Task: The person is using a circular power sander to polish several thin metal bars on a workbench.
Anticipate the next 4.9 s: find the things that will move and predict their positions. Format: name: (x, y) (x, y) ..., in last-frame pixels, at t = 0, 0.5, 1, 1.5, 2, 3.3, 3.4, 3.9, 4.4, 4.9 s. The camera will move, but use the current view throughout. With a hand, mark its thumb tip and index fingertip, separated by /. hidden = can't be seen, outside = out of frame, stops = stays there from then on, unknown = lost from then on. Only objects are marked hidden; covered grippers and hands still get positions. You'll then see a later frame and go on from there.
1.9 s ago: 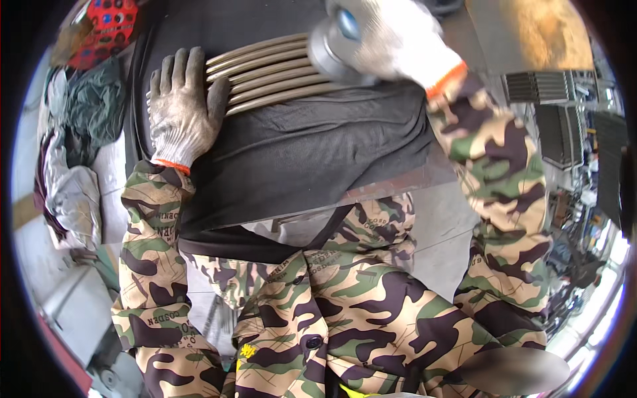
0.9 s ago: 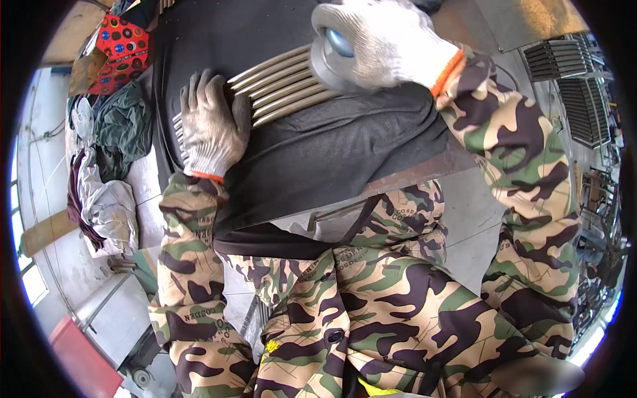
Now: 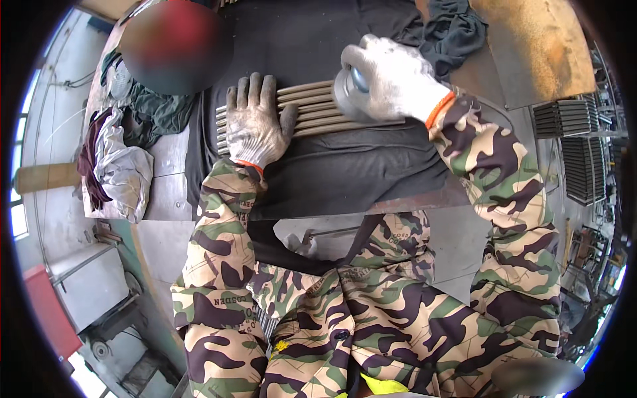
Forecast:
blue and gray circular power sander: (360, 90) (357, 88) (340, 94) (360, 81) (374, 106) (383, 108) (378, 95) (347, 112) (338, 85) (343, 109)
bunch of thin metal bars: (309, 107) (305, 103) (296, 111) (313, 112) (317, 112) (318, 115) (315, 114) (310, 112) stops
left hand: (289, 109)/(269, 79) (283, 99)/(267, 73) (277, 111)/(264, 83) (295, 112)/(274, 79) (298, 111)/(277, 80) (302, 117)/(282, 88) (293, 116)/(269, 90) (290, 102)/(272, 78) (293, 113)/(272, 85) (289, 106)/(271, 81)
right hand: (355, 88)/(352, 65) (345, 83)/(341, 68) (336, 85)/(334, 77) (355, 81)/(355, 58) (368, 105)/(365, 78) (378, 107)/(371, 81) (374, 98)/(367, 73) (342, 111)/(336, 86) (330, 88)/(329, 64) (335, 109)/(332, 82)

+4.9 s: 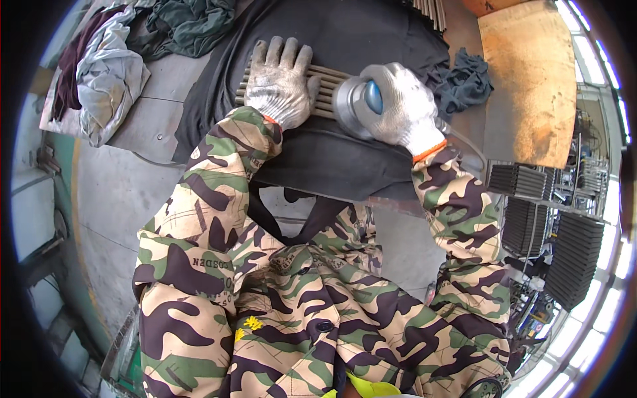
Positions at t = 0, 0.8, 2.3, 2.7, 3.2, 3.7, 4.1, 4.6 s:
blue and gray circular power sander: (366, 101) (363, 90) (366, 76) (366, 79) (374, 80) (360, 86) (340, 74) (367, 83)
bunch of thin metal bars: (326, 94) (322, 96) (319, 77) (318, 81) (321, 86) (317, 83) (303, 84) (324, 83)
left hand: (312, 77)/(308, 47) (306, 87)/(305, 56) (310, 45)/(300, 27) (306, 58)/(298, 34) (303, 65)/(293, 44) (300, 62)/(294, 36) (289, 66)/(282, 41) (314, 65)/(306, 39)
right hand: (360, 98)/(367, 75) (354, 87)/(366, 67) (361, 66)/(370, 50) (361, 70)/(370, 50) (371, 73)/(380, 56) (362, 77)/(365, 62) (335, 66)/(344, 51) (361, 77)/(368, 58)

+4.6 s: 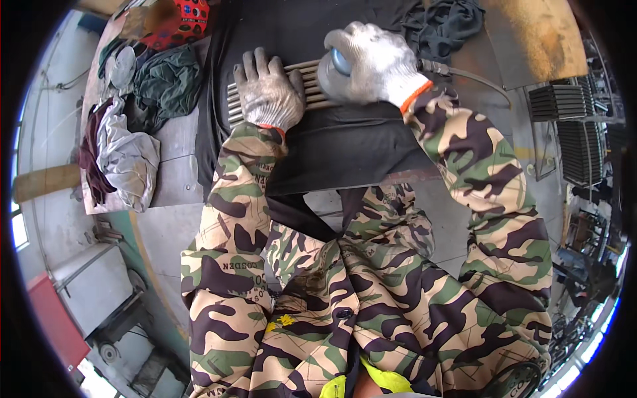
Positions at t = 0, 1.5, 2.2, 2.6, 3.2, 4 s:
blue and gray circular power sander: (343, 70) (374, 69) (366, 63) (367, 69) (380, 64) (388, 71)
bunch of thin metal bars: (311, 85) (317, 91) (316, 93) (315, 98) (317, 94) (319, 94)
left hand: (294, 73)/(275, 55) (288, 85)/(276, 66) (298, 86)/(286, 64) (298, 94)/(287, 71) (295, 87)/(285, 64) (298, 94)/(286, 68)
right hand: (334, 67)/(334, 46) (366, 70)/(368, 42) (354, 67)/(359, 41) (358, 68)/(360, 44) (372, 68)/(375, 41) (381, 74)/(378, 46)

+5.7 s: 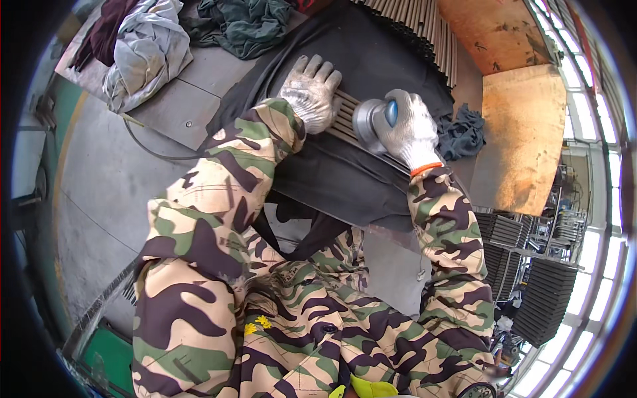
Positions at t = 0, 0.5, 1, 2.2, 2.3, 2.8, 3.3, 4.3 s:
bunch of thin metal bars: (350, 119) (349, 114) (343, 115) (344, 114) (342, 116) (339, 114) (340, 114) (347, 124)
right hand: (379, 119)/(388, 102) (375, 111)/(385, 94) (373, 107)/(385, 90) (377, 113)/(387, 96) (375, 114)/(385, 96) (371, 108)/(384, 92) (372, 110)/(383, 92) (385, 112)/(395, 102)

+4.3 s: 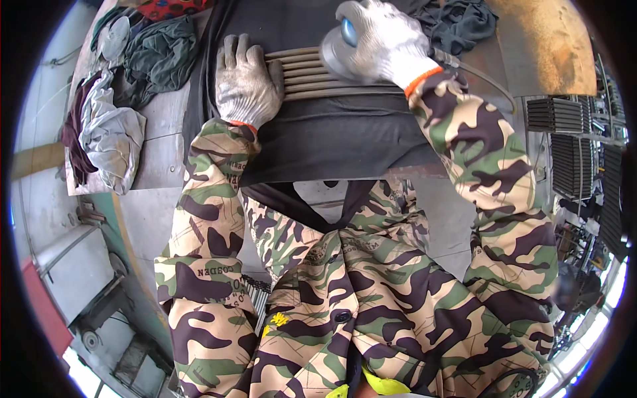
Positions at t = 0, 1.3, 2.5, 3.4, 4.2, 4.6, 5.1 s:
blue and gray circular power sander: (349, 44) (337, 45) (393, 60) (396, 60) (358, 49) (330, 55) (328, 49)
bunch of thin metal bars: (313, 73) (299, 76) (309, 71) (315, 71) (302, 75) (296, 78) (307, 76)
left hand: (269, 61)/(255, 44) (268, 61)/(256, 38) (266, 56)/(253, 34) (271, 55)/(257, 33) (260, 67)/(249, 41) (258, 72)/(247, 48) (267, 69)/(260, 43)
right hand: (335, 37)/(343, 20) (331, 38)/(341, 23) (388, 58)/(391, 32) (387, 47)/(389, 27) (352, 53)/(350, 24) (321, 55)/(322, 30) (311, 44)/(313, 21)

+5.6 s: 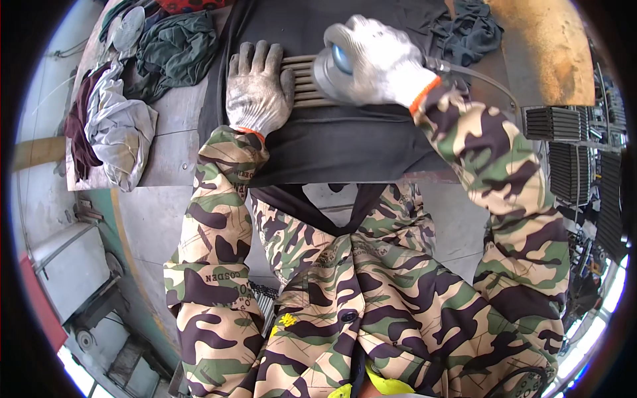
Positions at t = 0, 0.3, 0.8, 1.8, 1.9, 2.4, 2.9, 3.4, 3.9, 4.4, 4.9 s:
blue and gray circular power sander: (341, 67) (340, 65) (342, 55) (339, 49) (334, 64) (344, 46) (354, 52) (342, 68) (336, 57) (356, 65) (343, 51)
bunch of thin metal bars: (318, 81) (315, 79) (319, 76) (323, 70) (315, 72) (321, 73) (330, 81) (320, 82) (309, 84) (334, 83) (323, 86)
left hand: (282, 71)/(274, 45) (289, 64)/(280, 42) (295, 58)/(285, 36) (288, 49)/(278, 27) (290, 50)/(279, 27) (289, 55)/(277, 31) (291, 70)/(283, 47) (292, 70)/(282, 48) (287, 73)/(277, 56) (310, 67)/(306, 47) (296, 76)/(288, 49)
right hand: (330, 64)/(330, 39) (336, 61)/(340, 35) (338, 54)/(345, 32) (325, 48)/(331, 27) (328, 59)/(333, 35) (332, 48)/(337, 23) (334, 42)/(341, 24) (330, 62)/(334, 36) (333, 59)/(336, 34) (350, 56)/(353, 30) (337, 43)/(344, 28)

